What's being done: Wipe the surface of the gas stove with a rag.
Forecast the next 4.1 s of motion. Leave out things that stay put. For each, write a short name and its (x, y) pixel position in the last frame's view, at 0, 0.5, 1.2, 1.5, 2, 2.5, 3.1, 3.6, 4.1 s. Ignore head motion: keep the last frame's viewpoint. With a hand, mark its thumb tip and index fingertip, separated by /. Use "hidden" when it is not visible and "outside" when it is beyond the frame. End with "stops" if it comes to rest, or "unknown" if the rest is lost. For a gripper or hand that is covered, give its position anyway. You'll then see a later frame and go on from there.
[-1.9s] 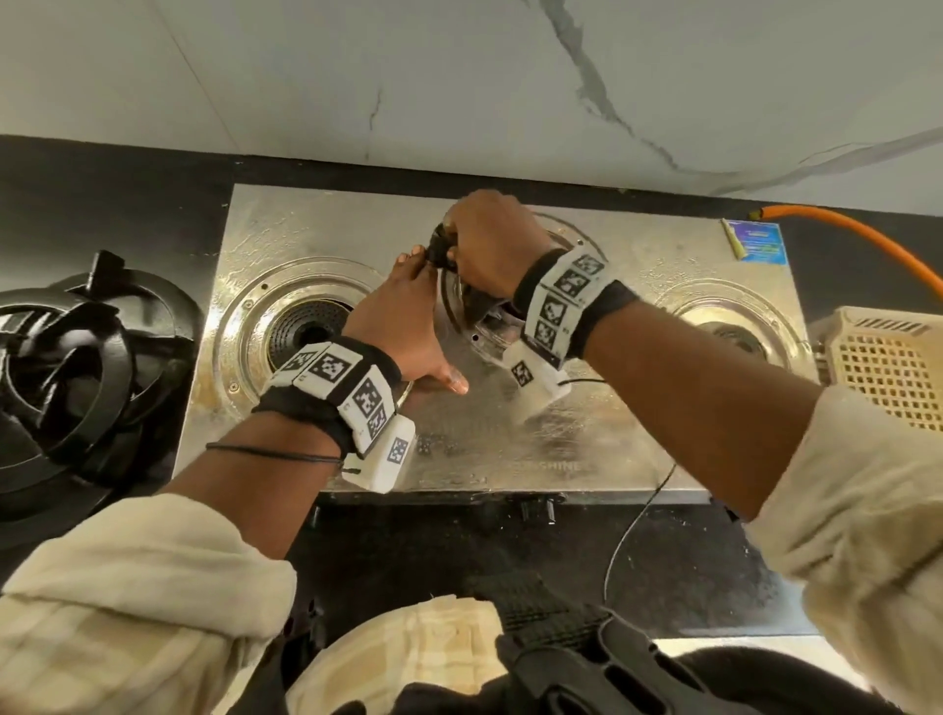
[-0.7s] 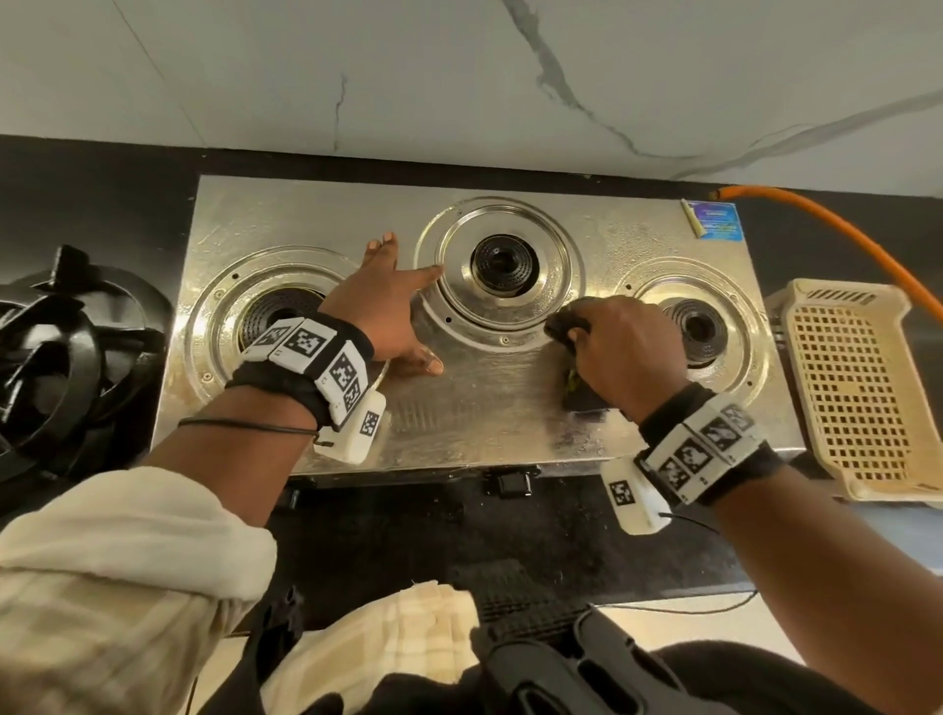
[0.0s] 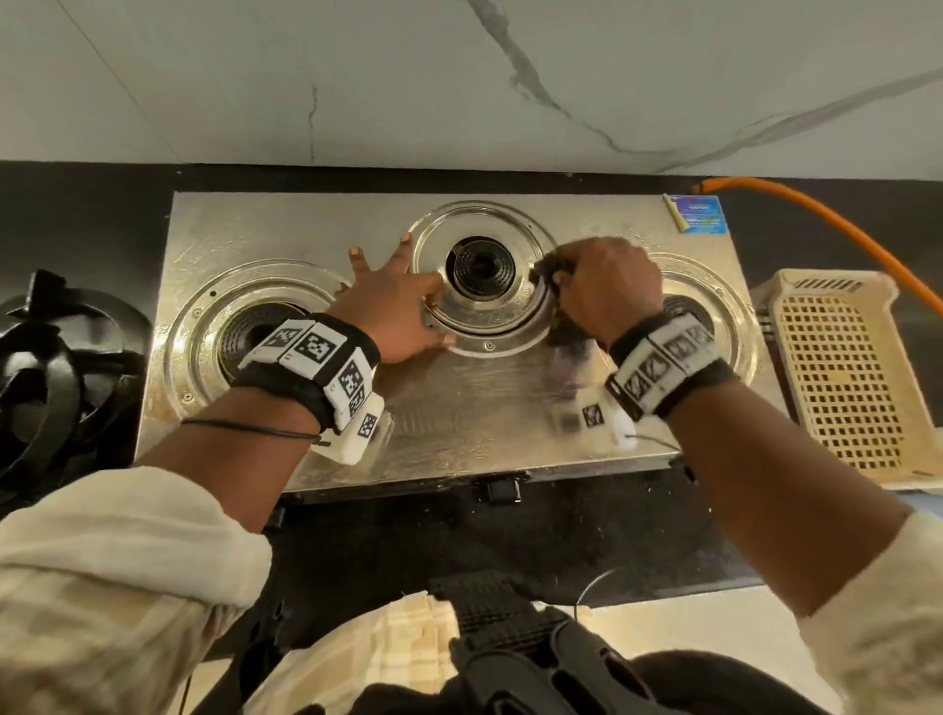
dark rag: (551, 277) (531, 249) (505, 227) (519, 299) (501, 227) (473, 222) (493, 327) (529, 308) (470, 217)
left hand: (452, 343)/(442, 307) (455, 324)/(435, 314) (460, 319)/(438, 303) (458, 320)/(437, 306) (460, 319)/(435, 308) (467, 327)/(435, 293) (473, 326)/(436, 237) (464, 325)/(433, 258) (465, 327)/(420, 201)
right hand: (559, 267)/(554, 261) (540, 266)/(534, 251) (506, 230)/(503, 226) (529, 294)/(527, 297) (511, 235)/(503, 226) (488, 216)/(472, 202) (498, 324)/(494, 320) (536, 307)/(527, 289) (475, 206)/(470, 206)

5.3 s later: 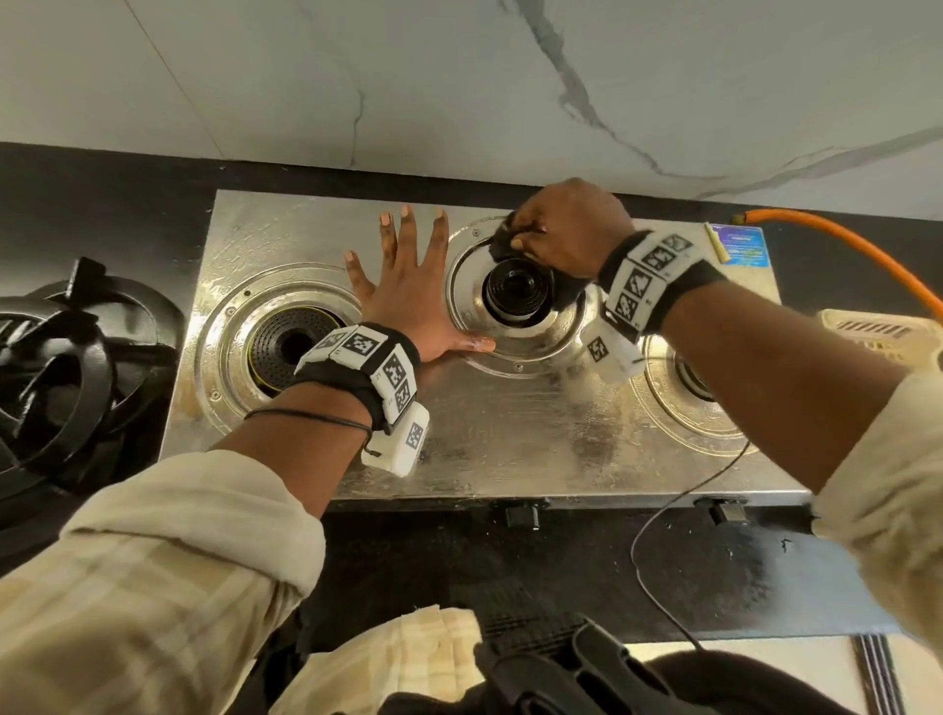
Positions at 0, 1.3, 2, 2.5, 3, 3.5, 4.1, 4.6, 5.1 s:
dark rag: (510, 240) (537, 392) (609, 426) (732, 462) (666, 442) (762, 446) (785, 395) (797, 450) (775, 330)
left hand: (492, 343)/(440, 215) (489, 414)/(504, 348) (514, 475)/(504, 352) (568, 489)/(558, 377) (642, 453)/(622, 359) (664, 461)/(630, 346) (668, 465)/(631, 342) (666, 463)/(635, 342) (667, 464)/(642, 339)
right hand: (514, 234)/(512, 227) (528, 418)/(534, 387) (592, 460)/(607, 418) (730, 490)/(738, 452) (661, 482)/(656, 437) (752, 478)/(756, 439) (796, 396)/(790, 377) (793, 478)/(797, 445) (800, 327)/(785, 319)

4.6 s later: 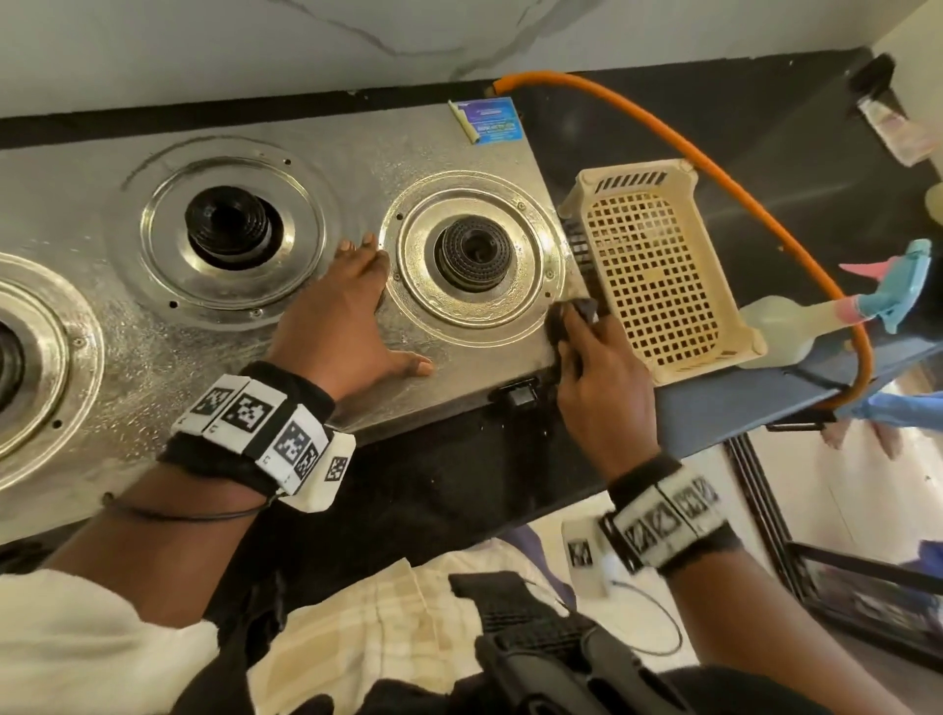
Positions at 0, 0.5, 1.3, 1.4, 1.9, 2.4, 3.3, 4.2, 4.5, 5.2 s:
dark rag: (569, 317) (537, 202) (390, 156) (400, 152) (299, 172) (450, 123) (490, 150) (502, 164) (561, 275) (368, 297)
left hand: (436, 369)/(383, 250) (436, 369)/(385, 244) (439, 362)/(387, 240) (438, 360)/(385, 238) (440, 362)/(385, 234) (436, 359)/(387, 239) (436, 361)/(386, 240) (437, 360)/(387, 239) (434, 365)/(386, 243) (397, 403)/(354, 262)
right hand: (568, 345)/(570, 312) (553, 192)/(545, 189) (426, 163)/(395, 135) (441, 157)/(410, 136) (329, 187)/(309, 175) (481, 140)/(473, 128) (514, 166)/(490, 132) (523, 171)/(503, 143) (580, 278)/(568, 251) (374, 334)/(372, 298)

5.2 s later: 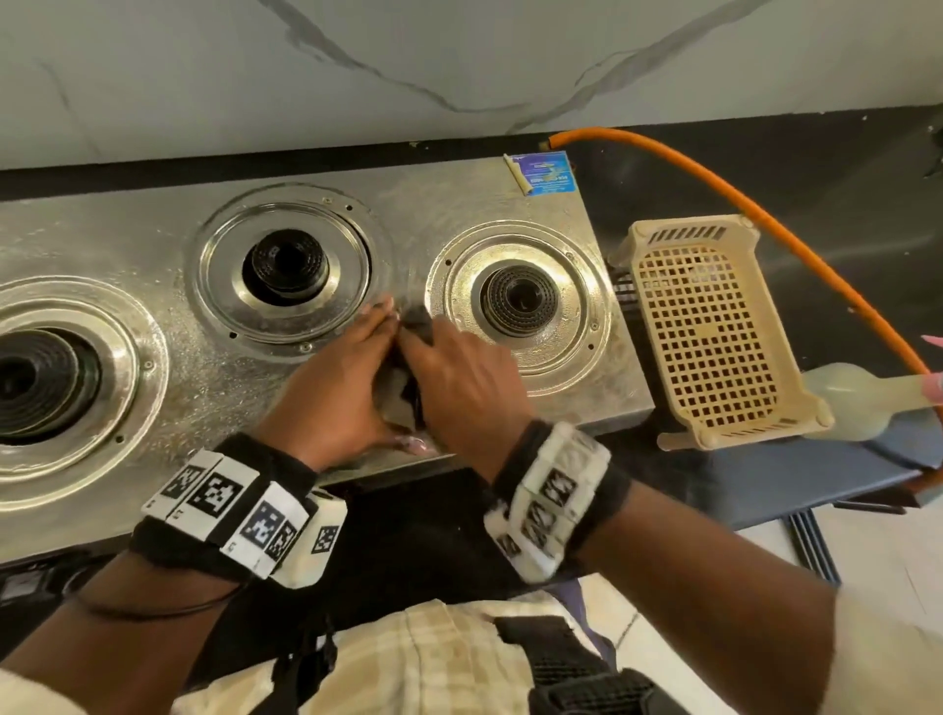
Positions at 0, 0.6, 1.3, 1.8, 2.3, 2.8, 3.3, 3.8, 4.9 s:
dark rag: (411, 339) (465, 385) (538, 387) (573, 260) (422, 269) (534, 229) (405, 295) (474, 349) (528, 375)
left hand: (430, 448)/(400, 305) (419, 449)/(372, 307) (487, 452)/(464, 308) (499, 433)/(473, 307) (508, 422)/(476, 318) (499, 413)/(474, 305) (459, 415)/(459, 343) (445, 382)/(450, 361) (497, 357)/(486, 285)
right hand: (413, 376)/(414, 340) (473, 414)/(472, 371) (541, 413)/(541, 392) (580, 245)/(566, 245) (444, 276)/(425, 274) (546, 228)/(531, 219) (419, 300)/(419, 316) (466, 404)/(447, 392) (544, 384)/(546, 361)

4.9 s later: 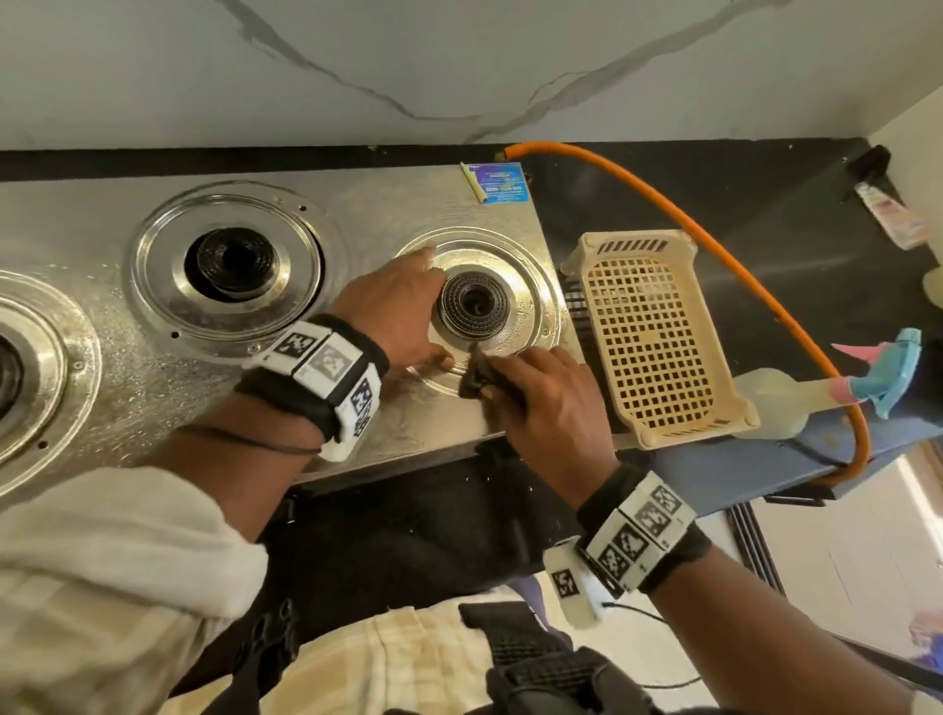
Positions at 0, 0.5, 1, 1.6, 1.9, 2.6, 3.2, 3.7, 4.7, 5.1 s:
dark rag: (480, 377) (487, 261) (510, 348) (461, 261) (462, 259) (430, 353) (522, 341) (442, 256) (408, 303) (440, 257)
left hand: (450, 360)/(440, 289) (461, 367)/(438, 280) (459, 370)/(433, 281) (462, 368)/(438, 283) (460, 367)/(436, 280) (430, 367)/(435, 277) (455, 376)/(434, 285) (450, 379)/(430, 283) (442, 359)/(351, 214) (436, 362)/(356, 224)
right hand: (495, 386)/(498, 364) (489, 257)/(480, 248) (509, 343)/(515, 345) (474, 249)/(459, 249) (477, 251)/(463, 246) (430, 341)/(430, 348) (529, 332)/(525, 315) (456, 244)/(452, 232) (425, 292)/(414, 275) (463, 246)/(457, 226)

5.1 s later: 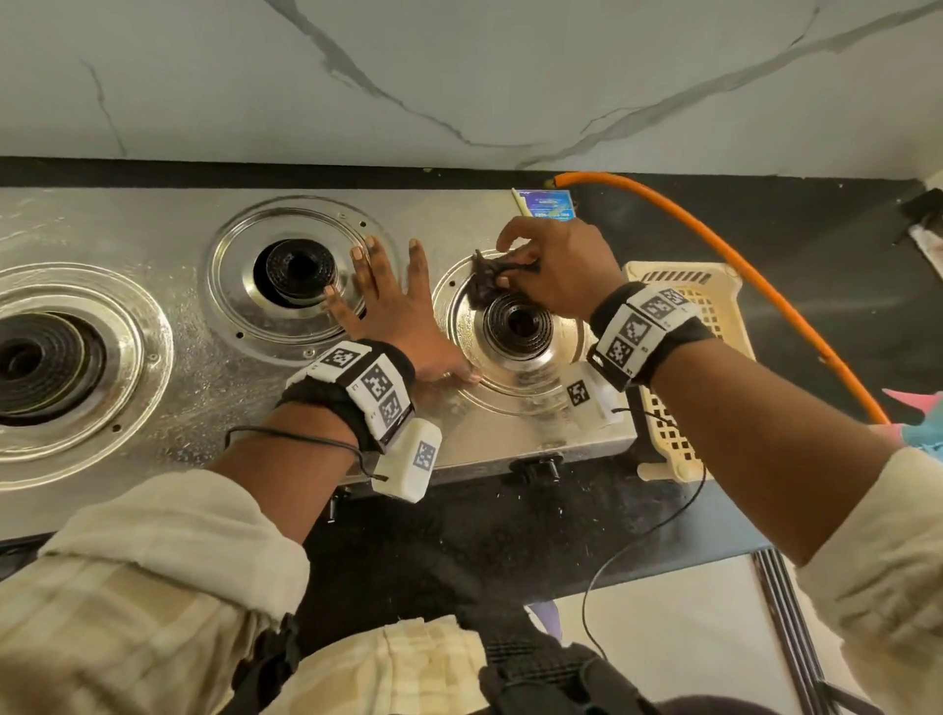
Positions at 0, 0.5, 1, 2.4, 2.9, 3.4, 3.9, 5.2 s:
dark rag: (488, 277) (549, 380) (495, 398) (587, 327) (455, 256) (587, 322) (452, 417) (404, 340)
left hand: (478, 377)/(412, 242) (478, 376)/(420, 244) (448, 386)/(407, 259) (429, 426)/(417, 285) (430, 427)/(423, 286) (428, 427)/(422, 286) (430, 421)/(420, 289) (292, 349)/(252, 289)
right hand: (511, 268)/(507, 248) (560, 338)/(561, 339) (498, 346)/(503, 345) (600, 318)/(594, 307) (479, 251)/(464, 235) (597, 320)/(589, 303) (468, 428)/(463, 420) (415, 329)/(410, 302)

